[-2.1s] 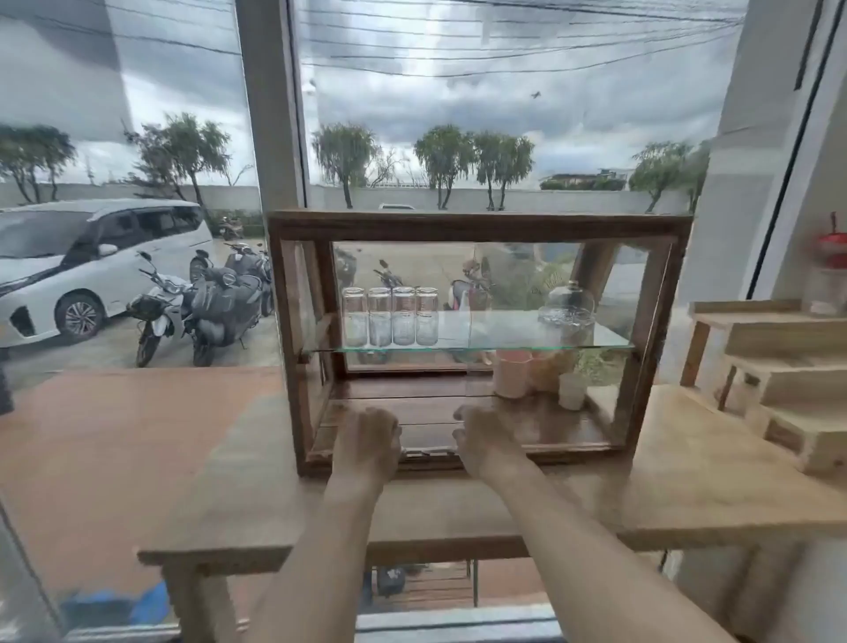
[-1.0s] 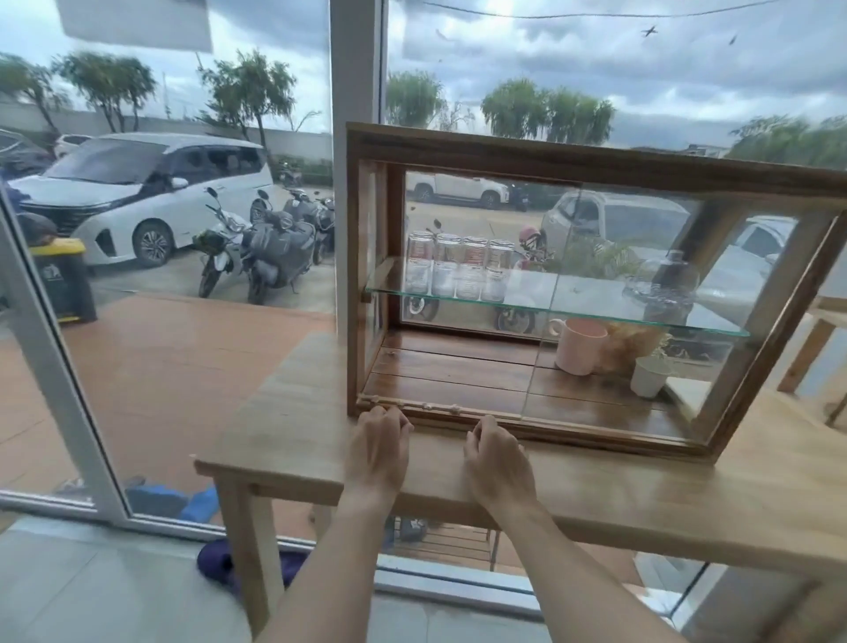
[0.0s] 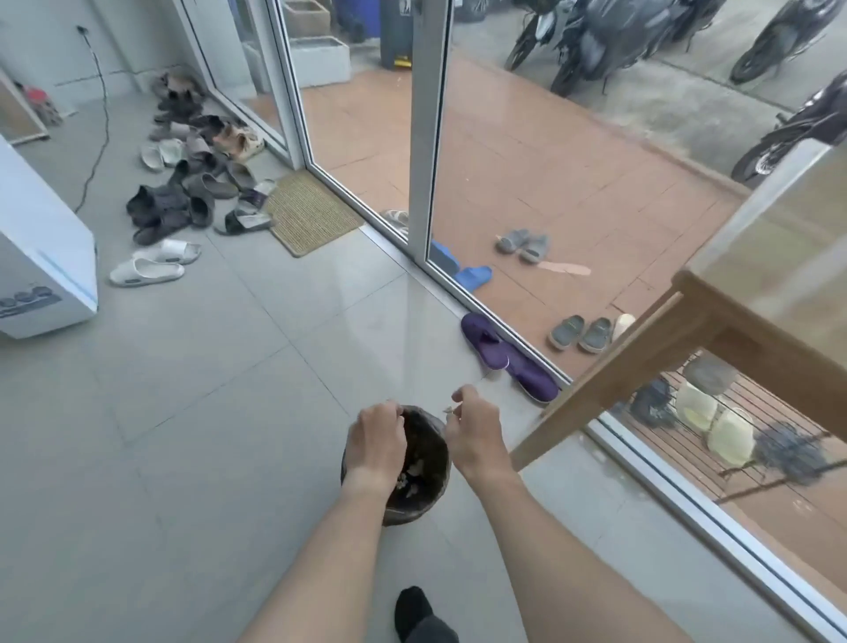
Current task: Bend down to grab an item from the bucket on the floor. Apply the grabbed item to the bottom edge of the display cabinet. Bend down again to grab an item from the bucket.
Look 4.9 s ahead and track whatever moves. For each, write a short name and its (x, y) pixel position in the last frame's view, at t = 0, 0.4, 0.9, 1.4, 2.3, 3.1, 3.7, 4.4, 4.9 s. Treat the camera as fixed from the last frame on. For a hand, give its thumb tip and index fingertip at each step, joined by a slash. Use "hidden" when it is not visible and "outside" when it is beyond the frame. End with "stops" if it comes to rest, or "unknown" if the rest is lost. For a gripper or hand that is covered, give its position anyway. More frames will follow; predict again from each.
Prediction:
small pale debris scrap: hidden hidden hidden outside outside (658, 452) (432, 442) hidden hidden
left hand: (394, 413)/(399, 422) (403, 396)/(410, 400) (695, 250)/(694, 246) outside outside (483, 329)/(480, 341) (371, 417)/(383, 427) (613, 277)/(614, 283) outside
right hand: (461, 413)/(451, 404) (505, 406)/(491, 400) outside outside outside (552, 362)/(539, 348) (462, 421)/(448, 405) (802, 312)/(783, 297) outside

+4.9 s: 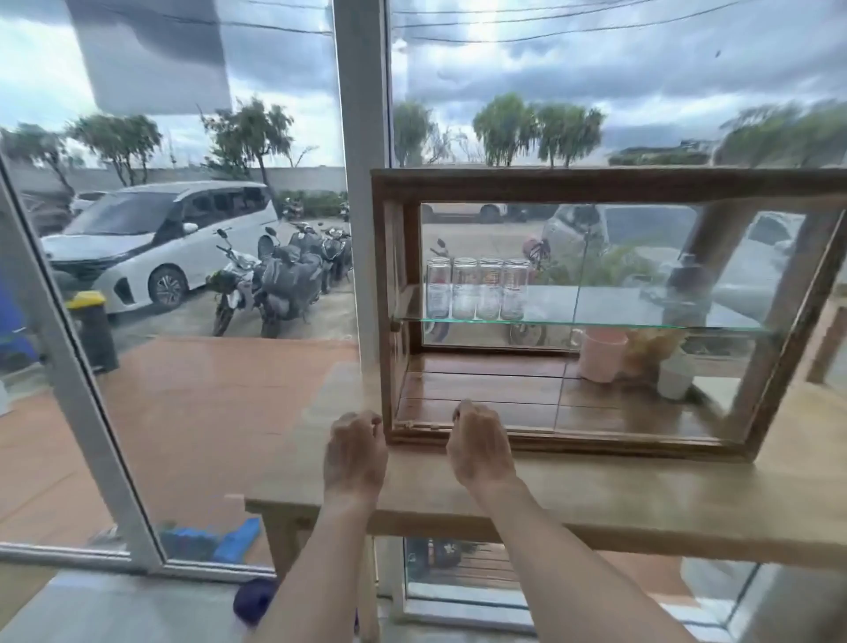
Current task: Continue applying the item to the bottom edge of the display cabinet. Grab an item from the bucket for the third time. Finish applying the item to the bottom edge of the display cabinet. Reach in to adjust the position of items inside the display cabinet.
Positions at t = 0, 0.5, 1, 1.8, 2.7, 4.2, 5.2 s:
left hand: (375, 422)/(381, 424) (407, 413)/(412, 421) (384, 428)/(385, 435) (66, 612)/(73, 623) outside (471, 455)/(488, 470) (495, 472)/(475, 441)
right hand: (470, 420)/(456, 418) (446, 423)/(432, 417) (452, 437)/(437, 437) (183, 582)/(170, 581) outside (727, 358)/(721, 379) (738, 341)/(785, 308)

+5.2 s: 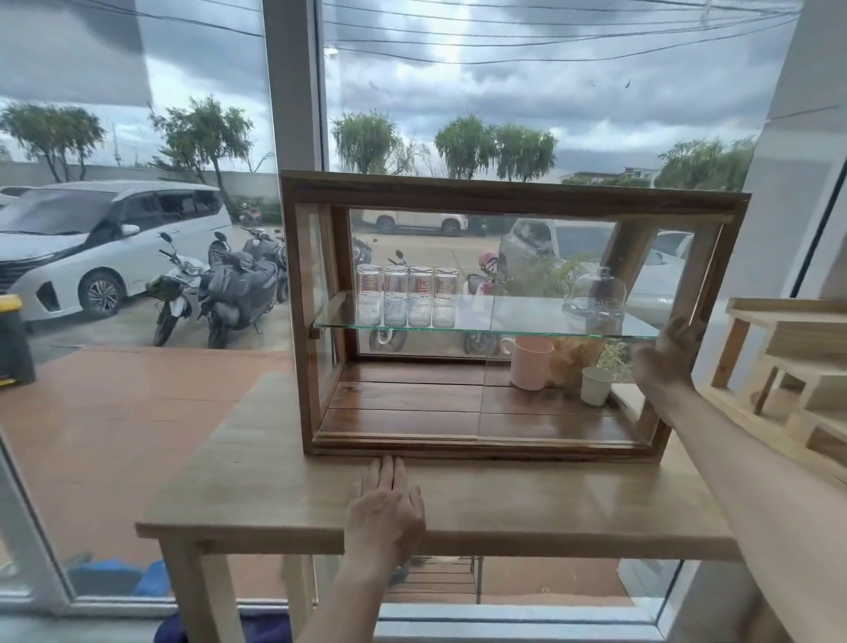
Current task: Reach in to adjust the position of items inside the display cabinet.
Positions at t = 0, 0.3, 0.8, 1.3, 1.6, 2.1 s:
sliding glass door panel: (582, 331) (580, 333) (558, 335) (450, 332) (410, 328) (392, 328)
right hand: (638, 349)/(678, 318) (626, 350)/(669, 320) (601, 347)/(645, 321) (498, 340)/(552, 317) (457, 341)/(515, 316) (432, 333)/(493, 313)

